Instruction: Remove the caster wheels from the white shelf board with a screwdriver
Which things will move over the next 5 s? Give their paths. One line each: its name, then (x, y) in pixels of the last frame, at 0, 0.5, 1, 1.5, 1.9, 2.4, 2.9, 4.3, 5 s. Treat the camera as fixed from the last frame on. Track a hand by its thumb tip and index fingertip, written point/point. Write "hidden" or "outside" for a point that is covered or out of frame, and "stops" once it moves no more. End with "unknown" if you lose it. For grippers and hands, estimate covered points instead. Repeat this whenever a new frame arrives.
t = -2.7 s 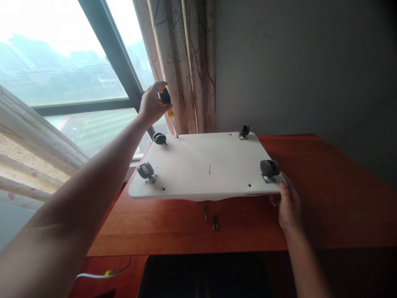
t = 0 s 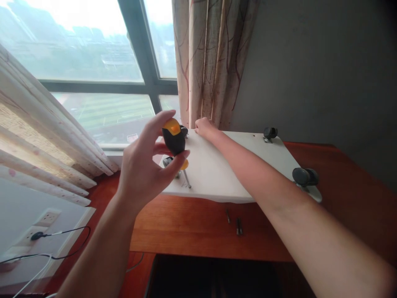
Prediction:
yellow and black screwdriver: (179, 152) (171, 157) (179, 184) (192, 200) (189, 203) stops
dark metal screw: (202, 135) (210, 143) (256, 225) (248, 227) (244, 230) (243, 230) (244, 230) hidden hidden
left hand: (184, 153)/(173, 113) (180, 159)/(156, 116) (191, 189)/(161, 149) (195, 202)/(180, 170) (192, 207)/(175, 174) (192, 208)/(174, 174) (192, 209)/(175, 176) stops
right hand: (195, 130)/(196, 131) (213, 139)/(213, 141) (261, 227)/(257, 227) (253, 228)/(248, 228) (251, 233)/(245, 229) (249, 235)/(244, 231) (249, 235)/(242, 231) (242, 234)/(234, 223) (234, 230)/(229, 228)

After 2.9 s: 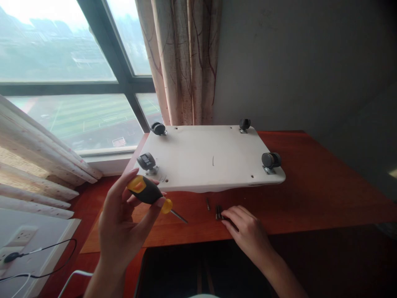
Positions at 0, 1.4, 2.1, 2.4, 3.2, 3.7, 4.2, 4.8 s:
yellow and black screwdriver: (156, 197) (156, 197) (158, 198) (160, 200) (241, 244) (236, 237) (267, 227) (258, 227)
left hand: (162, 201)/(139, 172) (163, 201)/(139, 171) (164, 203)/(141, 174) (165, 203)/(144, 174) (249, 258)/(268, 253) (224, 248)/(236, 231) (205, 227)/(212, 215) (217, 222)/(221, 213)
right hand: (227, 220)/(220, 217) (220, 219)/(212, 211) (213, 217)/(208, 216) (214, 220)/(207, 218) unknown

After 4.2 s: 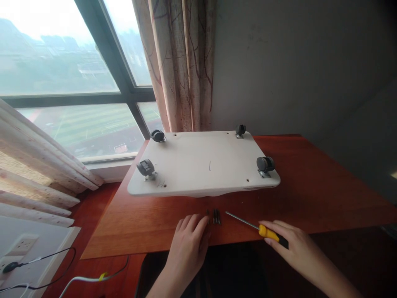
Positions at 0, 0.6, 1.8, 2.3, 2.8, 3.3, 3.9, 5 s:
yellow and black screwdriver: (265, 232) (256, 231) (222, 217) stops
bunch of dark metal screws: (215, 217) (212, 215) (183, 222) (183, 222) (183, 222) stops
left hand: (203, 232)/(210, 219) (214, 226)/(219, 217) (181, 227)/(186, 218) (182, 226)/(186, 218) (181, 227)/(186, 218) (182, 226)/(184, 217) (143, 201)/(142, 199) (151, 152)/(152, 159)
right hand: (266, 236)/(257, 224) (260, 234)/(249, 224) (229, 221)/(218, 213) (231, 219)/(221, 217) (230, 219)/(220, 215) (245, 218)/(235, 207) (286, 185)/(282, 181) (255, 151)/(255, 154)

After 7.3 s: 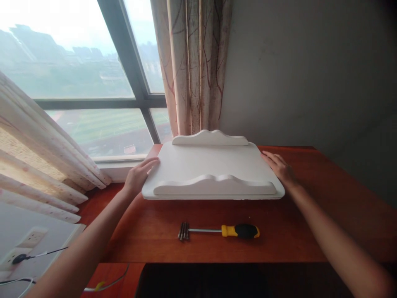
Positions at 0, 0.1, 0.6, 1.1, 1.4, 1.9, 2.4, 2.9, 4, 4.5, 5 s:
white shelf board with casters: (213, 166) (212, 166) (205, 172) stops
white scalloped rail: (215, 186) (215, 187) (214, 186) (216, 190) (217, 196) (212, 195) (207, 196) (204, 183) stops
left hand: (153, 169)/(160, 163) (153, 168)/(160, 161) (157, 186)/(158, 183) (159, 194)/(160, 189) (157, 200)/(159, 195) (152, 200)/(154, 193) (143, 202)/(144, 194) (145, 191)/(147, 184) (155, 184)/(155, 177) (152, 185)/(156, 181) (161, 153)/(160, 146)
right hand: (270, 163)/(258, 156) (270, 163)/(259, 156) (275, 180)/(269, 181) (277, 191)/(272, 190) (279, 199)/(276, 194) (275, 199)/(270, 193) (269, 196)/(268, 190) (263, 186)/(260, 179) (262, 181)/(258, 175) (261, 183)/(254, 180) (252, 151)/(250, 147)

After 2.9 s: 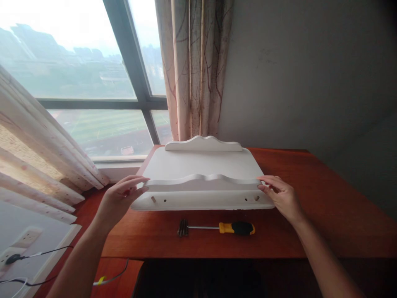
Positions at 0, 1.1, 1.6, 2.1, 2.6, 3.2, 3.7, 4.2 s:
white scalloped rail: (203, 145) (203, 145) (203, 145) (203, 145) (203, 144) (204, 145) (203, 141) (205, 156)
left hand: (148, 188)/(149, 182) (157, 182)/(156, 176) (153, 183)/(157, 180) (162, 153)/(162, 147) (170, 147)/(168, 144) (171, 146)/(168, 144) (167, 145)/(165, 142) (167, 158)/(168, 153)
right hand: (259, 186)/(257, 180) (258, 181)/(254, 176) (257, 183)/(250, 180) (249, 153)/(248, 149) (239, 148)/(237, 144) (239, 146)/(239, 144) (242, 141)/(241, 137) (248, 159)/(245, 157)

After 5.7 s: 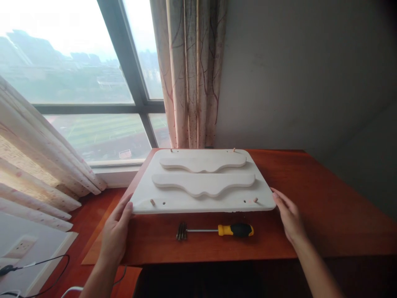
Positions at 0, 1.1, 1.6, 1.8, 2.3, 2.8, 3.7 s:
yellow and black screwdriver: (225, 230) (225, 230) (225, 230) (225, 230) (225, 230) (224, 231) (211, 220)
white shelf board with casters: (203, 176) (186, 163) (181, 161) stops
bunch of dark metal screws: (182, 232) (182, 232) (182, 232) (182, 232) (182, 232) (183, 235) (173, 221)
right hand: (274, 195)/(269, 189) (239, 176)/(236, 171) (233, 171)/(230, 167) (234, 172)/(231, 167) (241, 212)/(235, 206) (235, 235)/(225, 226) (217, 220)/(208, 219)

